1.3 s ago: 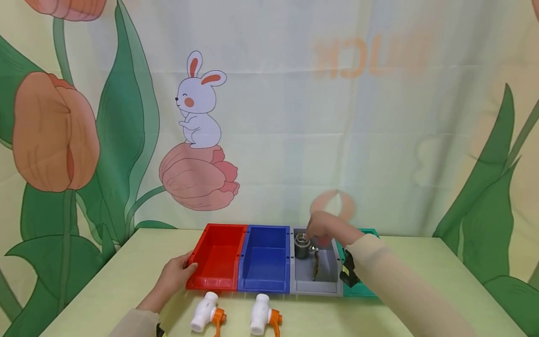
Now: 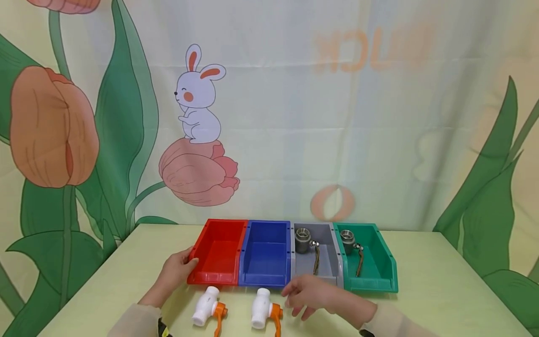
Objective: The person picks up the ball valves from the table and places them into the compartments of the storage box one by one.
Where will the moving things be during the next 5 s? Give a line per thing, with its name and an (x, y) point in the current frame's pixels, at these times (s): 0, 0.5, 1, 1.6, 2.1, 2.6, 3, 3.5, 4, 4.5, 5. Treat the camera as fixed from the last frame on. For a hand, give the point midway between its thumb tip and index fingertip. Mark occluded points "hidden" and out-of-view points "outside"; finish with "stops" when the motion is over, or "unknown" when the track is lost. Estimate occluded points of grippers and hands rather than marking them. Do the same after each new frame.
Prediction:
white ball valve with orange handle: (263, 309) (263, 309) (263, 309) (262, 310) (262, 312) (264, 304) (263, 294) (265, 271) (264, 247) (262, 224) (263, 212)
right hand: (277, 287) (273, 294) (268, 299) (267, 301) (266, 301) (267, 295) (265, 289) (267, 265) (265, 243) (264, 221) (264, 211)

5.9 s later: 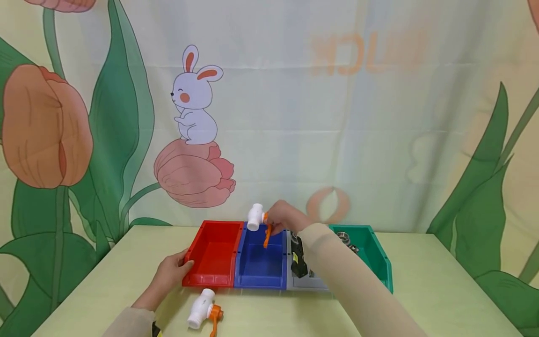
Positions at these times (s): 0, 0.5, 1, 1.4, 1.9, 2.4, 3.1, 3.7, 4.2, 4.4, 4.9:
white ball valve with orange handle: (257, 217) (255, 228) (255, 232) (255, 234) (255, 235) (255, 237) (256, 240) (255, 243) stops
right hand: (259, 217) (258, 226) (258, 229) (257, 231) (258, 232) (259, 234) stops

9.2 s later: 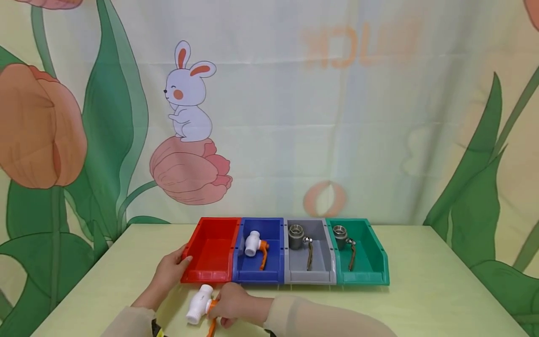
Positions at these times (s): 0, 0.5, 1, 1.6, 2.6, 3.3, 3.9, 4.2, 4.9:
white ball valve with orange handle: hidden hidden (198, 303) (204, 301) (208, 246) (206, 218) (207, 204) (209, 208) (210, 225)

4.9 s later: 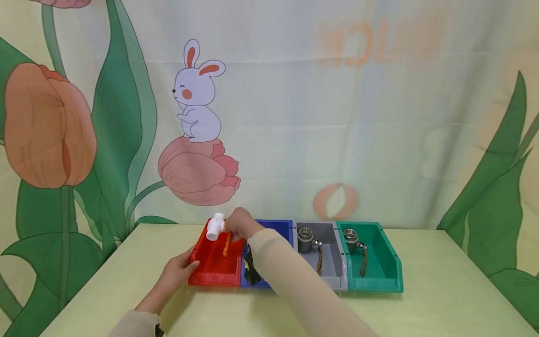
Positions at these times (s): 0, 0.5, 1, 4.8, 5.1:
white ball valve with orange handle: (217, 227) (214, 232) (215, 234) (219, 246) (219, 246)

